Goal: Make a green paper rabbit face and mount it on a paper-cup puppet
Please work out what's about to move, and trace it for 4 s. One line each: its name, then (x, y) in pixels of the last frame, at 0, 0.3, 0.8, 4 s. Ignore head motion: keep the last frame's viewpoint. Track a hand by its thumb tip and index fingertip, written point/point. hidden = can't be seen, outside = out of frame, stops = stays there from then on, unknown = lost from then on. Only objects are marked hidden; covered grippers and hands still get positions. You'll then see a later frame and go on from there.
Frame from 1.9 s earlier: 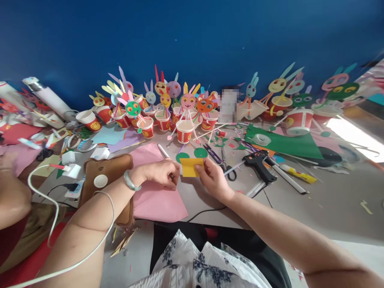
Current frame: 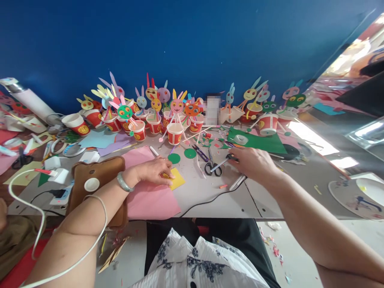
right hand: (229, 160)/(228, 156) (255, 159)/(256, 157) (248, 151)/(247, 151) (264, 148)/(277, 143)

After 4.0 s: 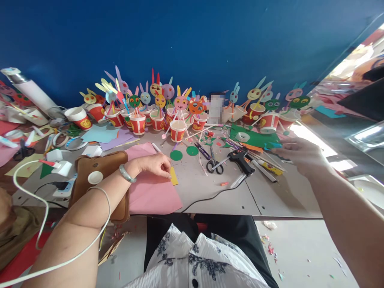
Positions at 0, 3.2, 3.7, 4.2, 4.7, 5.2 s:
larger blue paper piece: hidden hidden hidden (98, 133) (123, 143) (158, 144)

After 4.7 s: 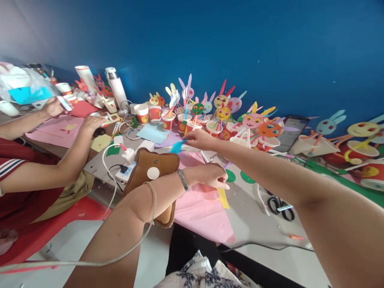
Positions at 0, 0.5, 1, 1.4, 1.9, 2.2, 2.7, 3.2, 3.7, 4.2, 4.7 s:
larger blue paper piece: (178, 146) (218, 160) (247, 162) (240, 177) (231, 177) (234, 177) (255, 186) (268, 183) (261, 166) (291, 197) (276, 199)
folded blue paper piece: hidden (183, 149) (183, 149) (183, 149) (183, 149) (184, 148) (227, 162) stops
small notched blue paper scrap: hidden hidden hidden hidden hidden hidden (246, 161) (264, 216) (264, 208) (254, 216) (262, 219)
left hand: (229, 189)/(217, 182) (234, 195)/(219, 187) (238, 159)/(224, 149) (229, 178)/(221, 173) (229, 178)/(232, 170) (230, 179)/(228, 174) (227, 181)/(219, 176) (223, 182)/(221, 177) (224, 186)/(228, 187) (235, 186)/(239, 187) (224, 176)/(232, 167)
right hand: (187, 143)/(181, 142) (211, 153)/(209, 151) (239, 158)/(236, 143) (194, 143)/(196, 149) (171, 146)/(174, 143) (181, 138)/(179, 138) (244, 162)/(251, 162) (255, 211)/(255, 214) (260, 216)/(247, 211) (250, 212)/(242, 210) (257, 212)/(254, 204)

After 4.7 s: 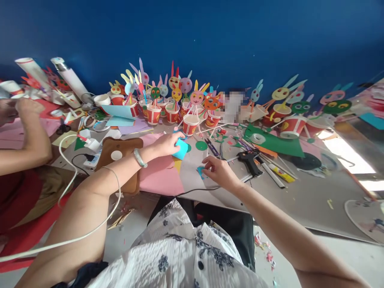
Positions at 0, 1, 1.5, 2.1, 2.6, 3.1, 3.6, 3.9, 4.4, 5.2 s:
larger blue paper piece: (181, 149) (168, 171) (167, 159) (169, 163) (164, 153) (164, 153) (164, 153) (164, 153) (164, 153) (172, 153)
small notched blue paper scrap: (200, 171) (197, 182) (202, 181) (202, 181) (193, 170) (187, 166) (182, 163) (179, 161) (179, 163) (180, 165)
white pen: (168, 137) (168, 137) (168, 137) (168, 137) (171, 143) (172, 146) (172, 148) (172, 150) (169, 147) (166, 149)
left hand: (177, 147)/(184, 139) (166, 164)/(173, 156) (166, 154)/(171, 149) (170, 161)/(175, 158) (170, 150)/(174, 143) (170, 144)/(172, 146) (169, 143)/(171, 145) (169, 152)/(168, 151) (166, 149)/(171, 146) (174, 153)/(176, 155)
right hand: (204, 169)/(202, 164) (200, 189)/(201, 183) (212, 192)/(210, 192) (222, 197)/(220, 198) (179, 199)/(179, 178) (166, 178)/(169, 165) (167, 172)/(168, 163) (173, 163)/(175, 155) (186, 160)/(188, 159) (187, 163)/(186, 166)

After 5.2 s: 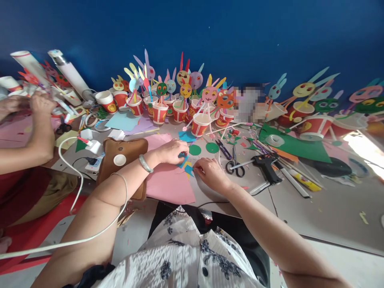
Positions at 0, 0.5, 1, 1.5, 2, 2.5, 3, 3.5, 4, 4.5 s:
small notched blue paper scrap: (188, 170) (208, 175) (213, 175) (214, 172) (214, 172) (210, 168) stops
small red cap: hidden hidden hidden (236, 133) (236, 140) (213, 165) (212, 167) (212, 167) (211, 167) (215, 158)
left hand: (182, 156)/(185, 158) (196, 172)/(191, 175) (211, 193)/(208, 180) (212, 196)/(207, 180) (212, 196)/(206, 178) (209, 192)/(209, 172) (208, 193)/(208, 173) stops
right hand: (196, 167)/(195, 170) (214, 171)/(215, 175) (215, 171)/(216, 174) (236, 132)/(237, 132) (232, 143)/(234, 139) (214, 166)/(214, 167) (212, 168)/(209, 168) (212, 168)/(208, 168) (212, 168)/(208, 167) (216, 159)/(215, 157)

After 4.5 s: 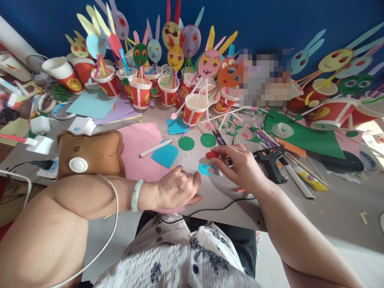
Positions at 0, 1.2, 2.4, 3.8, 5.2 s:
small red cap: (211, 155) (242, 138) (215, 160) (204, 168) (207, 165)
left hand: (200, 199)/(198, 173) (201, 181)/(196, 177) (191, 176)/(191, 181) (187, 186)/(192, 181) (187, 187)/(196, 179)
right hand: (211, 157)/(211, 154) (239, 139)/(241, 140) (216, 161)/(215, 159) (206, 171)/(203, 169) (207, 168)/(208, 167)

